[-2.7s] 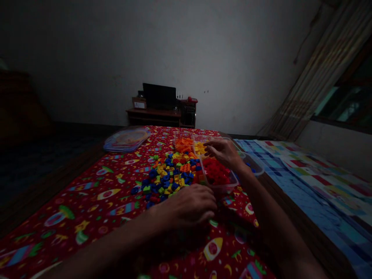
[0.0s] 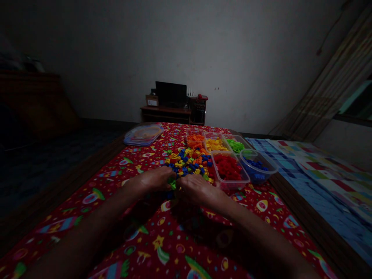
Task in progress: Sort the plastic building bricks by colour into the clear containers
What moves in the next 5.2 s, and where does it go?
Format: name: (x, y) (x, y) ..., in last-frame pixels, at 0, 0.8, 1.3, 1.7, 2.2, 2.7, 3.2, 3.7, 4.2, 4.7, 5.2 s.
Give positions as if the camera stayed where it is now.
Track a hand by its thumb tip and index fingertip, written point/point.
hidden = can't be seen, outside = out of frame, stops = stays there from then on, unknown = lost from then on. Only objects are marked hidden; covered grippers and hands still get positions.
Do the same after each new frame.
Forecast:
handful of green bricks: (173, 185) (182, 163) (198, 158) (237, 131) hidden hidden hidden hidden hidden hidden hidden
handful of yellow bricks: hidden hidden hidden hidden hidden hidden hidden hidden hidden (174, 158) (189, 156)
right hand: (179, 193)/(181, 190) (186, 164)/(186, 161) (189, 156)/(189, 159) (231, 130)/(232, 136) (211, 140)/(207, 141) (182, 168)/(179, 167) (196, 165)/(193, 158) (195, 180)/(190, 179) (190, 185)/(182, 176) (193, 174)/(192, 173) (191, 159)/(193, 155)

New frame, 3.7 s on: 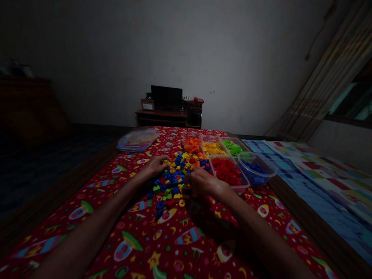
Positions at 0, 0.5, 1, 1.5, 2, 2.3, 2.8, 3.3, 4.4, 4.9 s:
handful of yellow bricks: hidden hidden (171, 164) (186, 161) (190, 166) (190, 162) (211, 145) hidden hidden hidden
left hand: (170, 165)/(171, 164) (173, 168)/(175, 164) (173, 167)/(175, 164) (189, 159)/(187, 157) (186, 155)/(188, 156) (185, 151)/(195, 155) (169, 151)/(171, 147) unknown
right hand: (193, 186)/(187, 185) (188, 192)/(179, 183) (190, 180)/(189, 180) (188, 165)/(190, 160) (185, 163)/(186, 160) (185, 165)/(188, 160) (211, 139)/(212, 138) (196, 160)/(192, 158) (189, 171)/(182, 170) (191, 167)/(180, 161)

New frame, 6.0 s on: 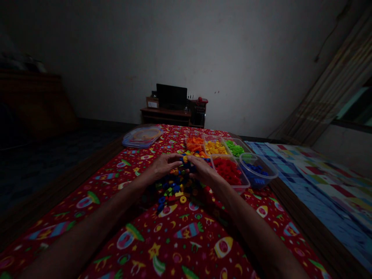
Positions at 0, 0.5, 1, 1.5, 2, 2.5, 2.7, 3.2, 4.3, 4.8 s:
handful of blue bricks: (185, 160) (183, 158) (189, 166) (213, 148) (259, 152) hidden hidden hidden hidden hidden
handful of blue bricks: hidden hidden hidden hidden hidden hidden hidden hidden (184, 167) (196, 162)
left hand: (184, 163)/(186, 159) (181, 158)/(178, 162) (185, 163)/(186, 161) (185, 160)/(185, 157) (161, 173)/(166, 166) (167, 178)/(170, 175) (167, 176)/(169, 176) (172, 170)/(176, 167) (183, 167)/(186, 162) (188, 168)/(191, 147)
right hand: (186, 159)/(183, 160) (188, 157)/(187, 162) (194, 151)/(183, 158) (208, 151)/(206, 155) (254, 152)/(252, 154) (195, 186)/(189, 181) (197, 175)/(194, 173) (191, 177)/(188, 178) (185, 166)/(185, 167) (188, 159)/(189, 162)

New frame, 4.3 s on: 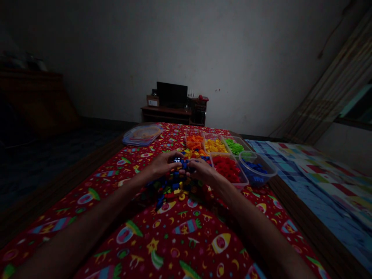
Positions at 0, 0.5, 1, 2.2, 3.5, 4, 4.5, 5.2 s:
handful of blue bricks: (183, 164) (195, 159) (255, 152) hidden hidden hidden hidden hidden
left hand: (182, 164)/(185, 159) (187, 165)/(190, 145) (171, 163)/(170, 149) (190, 152)/(189, 144) (166, 152)/(171, 151) (165, 154)/(169, 150) stops
right hand: (184, 163)/(184, 165) (186, 157)/(188, 159) (249, 151)/(251, 150) (205, 154)/(202, 150) (198, 141)/(195, 138) (200, 138)/(200, 141) unknown

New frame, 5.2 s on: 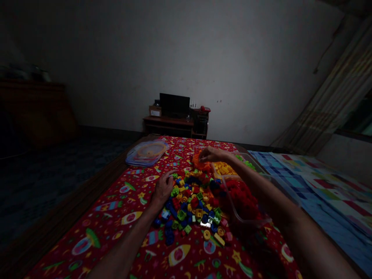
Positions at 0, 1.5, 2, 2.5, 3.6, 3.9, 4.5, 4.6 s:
left hand: (172, 177)/(177, 171) (173, 179)/(179, 175) (176, 177)/(176, 170) (182, 178)/(185, 171) (179, 181)/(183, 176) (180, 180)/(183, 175) (188, 184)/(191, 179) (185, 182)/(189, 178)
right hand: (201, 162)/(202, 164) (205, 158)/(209, 161) (207, 179)/(208, 180) (200, 190)/(195, 182) (210, 157)/(208, 160) (219, 185)/(212, 184) (204, 191)/(196, 186) (204, 183)/(199, 179)

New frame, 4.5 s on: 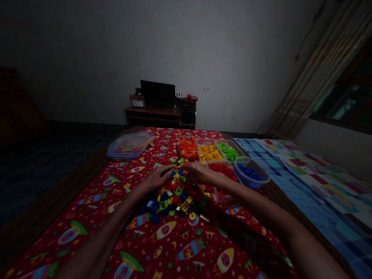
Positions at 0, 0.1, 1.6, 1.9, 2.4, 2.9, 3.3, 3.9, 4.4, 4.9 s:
handful of yellow bricks: hidden hidden hidden hidden hidden hidden (179, 175) (184, 180) (201, 150) hidden
left hand: (172, 172)/(176, 168) (170, 170)/(174, 166) (171, 176)/(178, 172) (173, 188)/(179, 181) (176, 184)/(176, 181) (174, 172)/(173, 178) (178, 174)/(178, 178) (183, 178)/(177, 188) (172, 167)/(169, 177) (180, 193)/(183, 185)
right hand: (188, 177)/(180, 173) (188, 170)/(184, 166) (202, 176)/(188, 168) (199, 179)/(193, 180) (192, 184)/(189, 184) (189, 190)/(188, 187) (191, 187)/(186, 180) (179, 187)/(175, 177) (200, 153)/(199, 148) (202, 163)/(199, 166)

